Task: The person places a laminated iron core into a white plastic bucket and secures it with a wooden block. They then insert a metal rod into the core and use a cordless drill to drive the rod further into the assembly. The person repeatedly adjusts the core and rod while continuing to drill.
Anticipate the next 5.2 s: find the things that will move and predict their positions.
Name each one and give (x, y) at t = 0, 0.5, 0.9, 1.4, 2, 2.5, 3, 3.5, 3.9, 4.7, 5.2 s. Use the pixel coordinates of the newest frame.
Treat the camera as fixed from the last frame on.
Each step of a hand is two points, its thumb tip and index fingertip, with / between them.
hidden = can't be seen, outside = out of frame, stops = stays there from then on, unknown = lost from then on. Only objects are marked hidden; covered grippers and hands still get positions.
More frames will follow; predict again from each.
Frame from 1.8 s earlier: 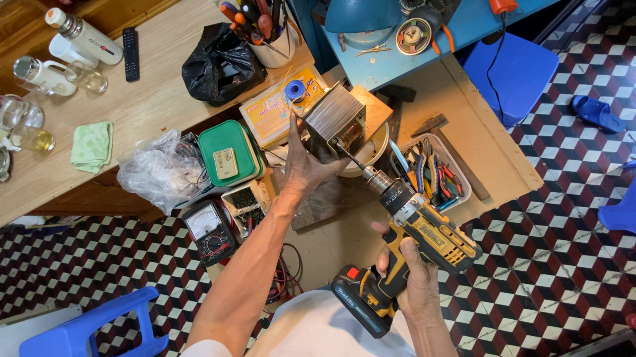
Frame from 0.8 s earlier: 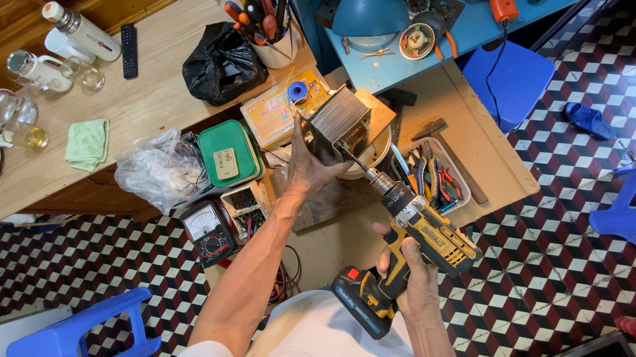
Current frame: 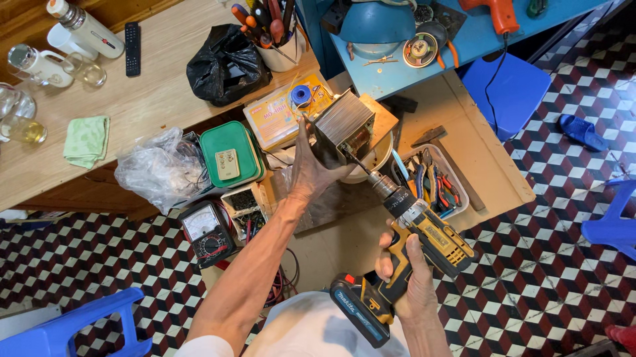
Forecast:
laminated iron transformer core: (345, 125) (345, 124) (348, 128) (358, 130) (352, 130) (351, 129) (352, 129) (351, 128) stops
left hand: (356, 168)/(299, 117) (355, 169)/(300, 115) (349, 174)/(306, 116) (308, 131)/(320, 138) (361, 184)/(305, 124) (353, 176)/(305, 115) (348, 175)/(310, 113) (309, 115)/(320, 121) (307, 116)/(322, 120) (308, 119)/(320, 122) (310, 122)/(320, 126)
right hand: (414, 238)/(392, 223) (415, 237)/(391, 224) (424, 239)/(403, 225) (437, 236)/(410, 222) (435, 238)/(407, 228) (427, 236)/(397, 225) (423, 240)/(392, 226) (418, 239)/(393, 224) (415, 238)/(395, 224) (400, 239)/(385, 222) (400, 238)/(385, 224)

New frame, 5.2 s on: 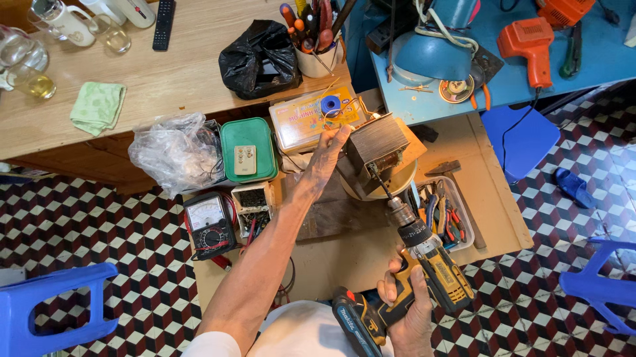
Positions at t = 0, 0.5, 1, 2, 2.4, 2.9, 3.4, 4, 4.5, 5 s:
left hand: (343, 137)/(344, 141) (347, 126)/(350, 128) (348, 136)/(350, 133) (344, 129)/(345, 127) (341, 127)/(336, 129) (338, 133)/(334, 136) (339, 134)/(336, 136) (342, 135)/(333, 127) stops

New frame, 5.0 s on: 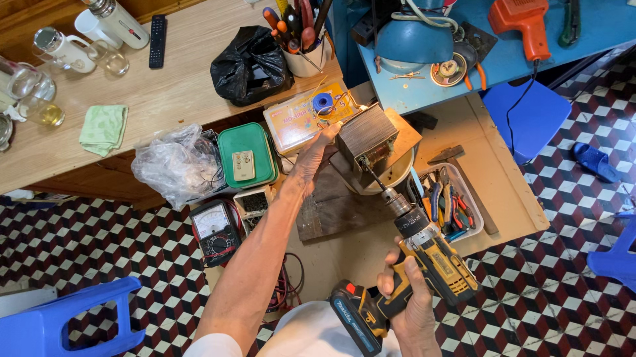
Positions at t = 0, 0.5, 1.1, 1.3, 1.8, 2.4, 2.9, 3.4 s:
yellow and black cordless drill: (426, 255) (425, 258) (430, 255) (441, 267) (475, 230) (458, 219) stops
laminated iron transformer core: (367, 138) (367, 141) (365, 139) (362, 139) (361, 155) (366, 163) (379, 163) (382, 170)
left hand: (335, 136)/(333, 130) (336, 136)/(336, 132) (357, 156)/(332, 114) (359, 161)/(332, 117) (361, 175)/(338, 140) (328, 161)/(325, 153) (349, 170)/(344, 156) (352, 179)/(355, 153)
right hand: (409, 260)/(399, 242) (404, 263)/(399, 244) (412, 262)/(408, 244) (425, 270)/(424, 252) (475, 223)/(462, 218) (435, 217)/(432, 217) (376, 197)/(385, 189) (378, 209)/(389, 199)

